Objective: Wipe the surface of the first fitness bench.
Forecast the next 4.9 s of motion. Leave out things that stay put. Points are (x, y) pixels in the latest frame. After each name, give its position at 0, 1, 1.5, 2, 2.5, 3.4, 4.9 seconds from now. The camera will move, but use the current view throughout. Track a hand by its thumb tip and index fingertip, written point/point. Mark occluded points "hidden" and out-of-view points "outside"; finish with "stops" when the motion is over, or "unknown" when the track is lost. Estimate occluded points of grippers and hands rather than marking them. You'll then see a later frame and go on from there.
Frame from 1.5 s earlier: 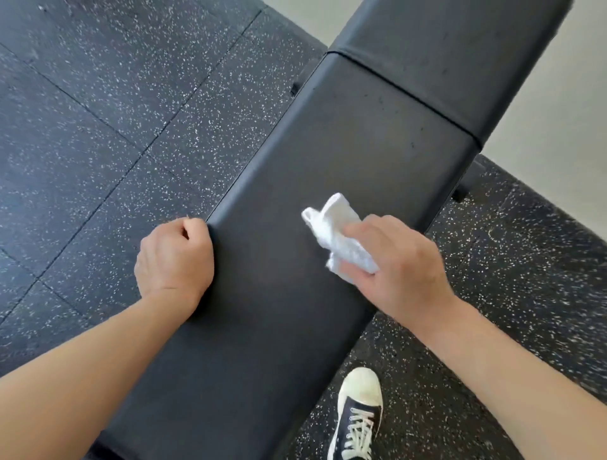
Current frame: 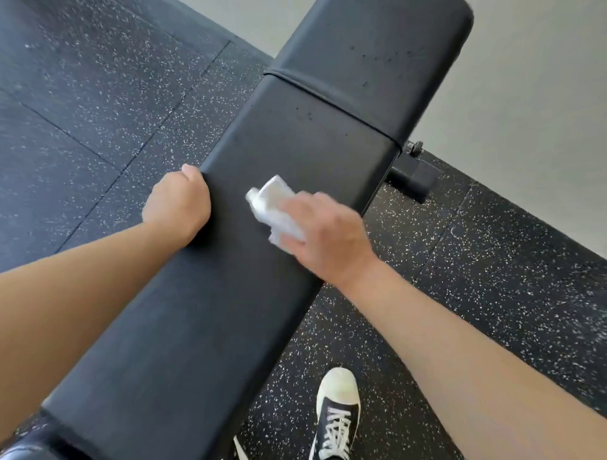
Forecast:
white cleaning cloth: (278, 212) (204, 114) (227, 79) (282, 83) (309, 97) (226, 125) (234, 85)
right hand: (279, 231)/(290, 210) (209, 142)/(217, 117) (234, 102)/(236, 86) (277, 98)/(287, 83) (302, 109)/(316, 100) (229, 146)/(237, 130) (235, 87)/(247, 85)

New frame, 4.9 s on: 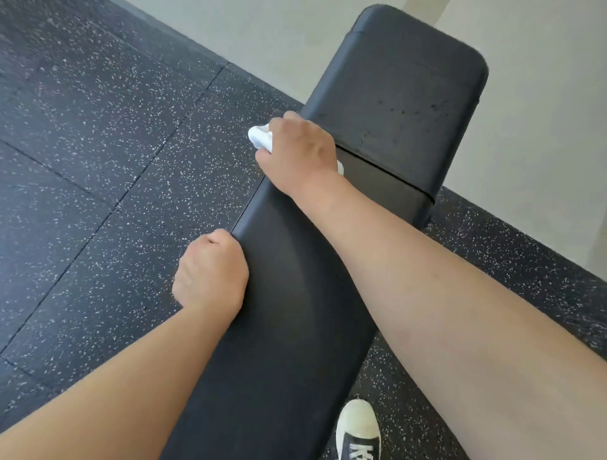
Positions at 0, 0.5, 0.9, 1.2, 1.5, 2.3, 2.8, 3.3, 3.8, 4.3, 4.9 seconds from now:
white cleaning cloth: (263, 140) (152, 317) outside (104, 389) (107, 397) (199, 244) (264, 135) (247, 206) (283, 253) (432, 202) (438, 214)
left hand: (207, 239)/(223, 257) (117, 393)/(130, 410) outside outside outside (157, 329)/(170, 358) (208, 246)/(215, 275) (209, 247)/(219, 276) (211, 245)/(220, 278) (215, 248)/(216, 280) (217, 248)/(211, 274)
right hand: (265, 144)/(274, 139) (146, 312)/(174, 313) outside (105, 409)/(115, 388) (97, 407)/(113, 389) (192, 246)/(208, 243) (254, 128)/(279, 134) (257, 218)/(259, 199) (285, 266)/(299, 254) (431, 203)/(434, 209) (435, 213)/(434, 225)

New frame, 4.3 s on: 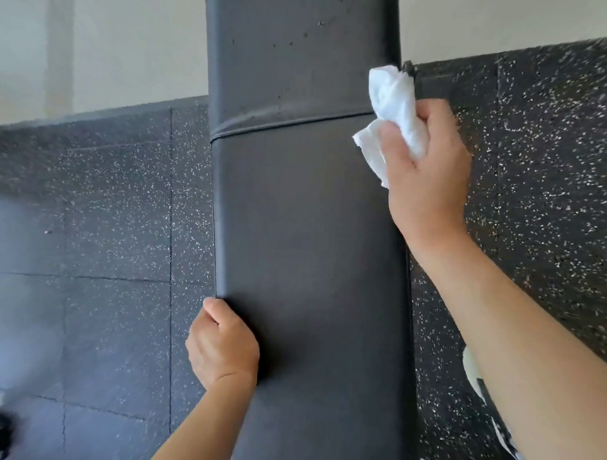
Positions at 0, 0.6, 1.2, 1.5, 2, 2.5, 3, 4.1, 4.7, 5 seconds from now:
white cleaning cloth: (393, 119) (412, 125) (415, 227) (413, 154) (418, 289) (428, 414) (419, 308) (257, 436) (220, 299) outside
left hand: (207, 304)/(233, 325) (207, 303)/(230, 320) (206, 301)/(232, 323) (203, 302)/(228, 318) (205, 303)/(232, 322) (221, 426)/(239, 429) (223, 447)/(236, 456) (224, 442)/(237, 455) (217, 435)/(239, 438) outside
right hand: (390, 121)/(402, 123) (406, 127)/(416, 141) (405, 225)/(414, 238) (408, 157)/(414, 172) (409, 287)/(418, 297) (420, 423)/(427, 429) (416, 312)/(421, 319) (288, 444)/(283, 434) (220, 313)/(223, 281) outside

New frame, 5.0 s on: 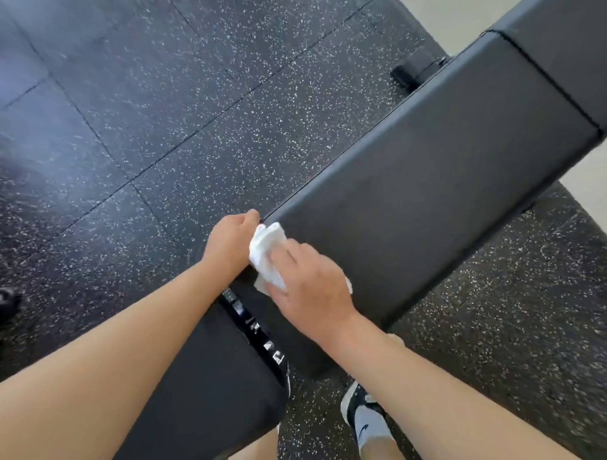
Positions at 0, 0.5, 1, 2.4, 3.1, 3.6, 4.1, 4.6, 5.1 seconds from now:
white cleaning cloth: (268, 255) (462, 123) (398, 247) (471, 74) (597, 129) (566, 79) (522, 21) (541, 35) (593, 75)
left hand: (252, 217)/(249, 242) (280, 209)/(277, 207) (397, 136)/(373, 139) (403, 79)/(405, 110) (441, 57)/(436, 85) (451, 40)/(448, 70) stops
right hand: (277, 273)/(277, 256) (460, 128)/(478, 120) (415, 251)/(418, 248) (468, 92)/(485, 78) (600, 143)/(606, 128) (567, 85)/(576, 83) (522, 32)/(533, 28) (541, 44)/(550, 41) (599, 74)/(600, 69)

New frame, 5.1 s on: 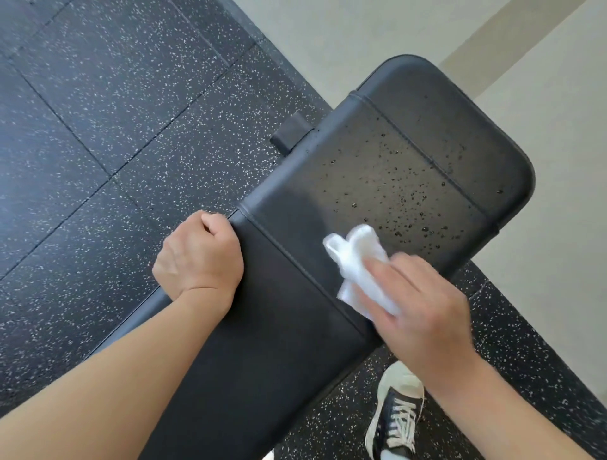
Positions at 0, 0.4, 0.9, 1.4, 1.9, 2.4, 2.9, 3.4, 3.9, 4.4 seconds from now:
white cleaning cloth: (361, 268) (283, 171) (382, 253) (281, 157) (369, 181) (395, 207) (316, 87) (368, 210) (245, 220) (300, 136)
right hand: (366, 271)/(372, 259) (285, 188)/(298, 181) (383, 251)/(392, 243) (285, 173)/(296, 160) (375, 180)/(382, 183) (404, 208)/(404, 207) (324, 98)/(324, 88) (375, 208)/(377, 195) (257, 245)/(268, 225) (297, 159)/(310, 141)

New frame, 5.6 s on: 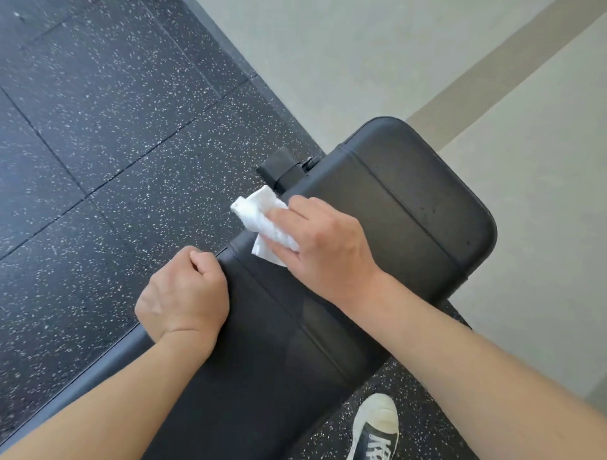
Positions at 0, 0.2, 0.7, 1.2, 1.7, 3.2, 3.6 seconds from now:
white cleaning cloth: (265, 221) (320, 150) (292, 162) (244, 202) (207, 229) (441, 311) (398, 366)
left hand: (188, 260)/(200, 279) (188, 257)/(202, 277) (188, 254)/(207, 276) (192, 254)/(207, 274) (192, 253)/(203, 274) (319, 215)/(299, 177) (319, 216)/(301, 177)
right hand: (276, 231)/(282, 221) (318, 148)/(331, 154) (278, 167)/(297, 154) (235, 208)/(249, 192) (213, 244)/(227, 241) (440, 309)/(442, 313) (390, 364)/(392, 366)

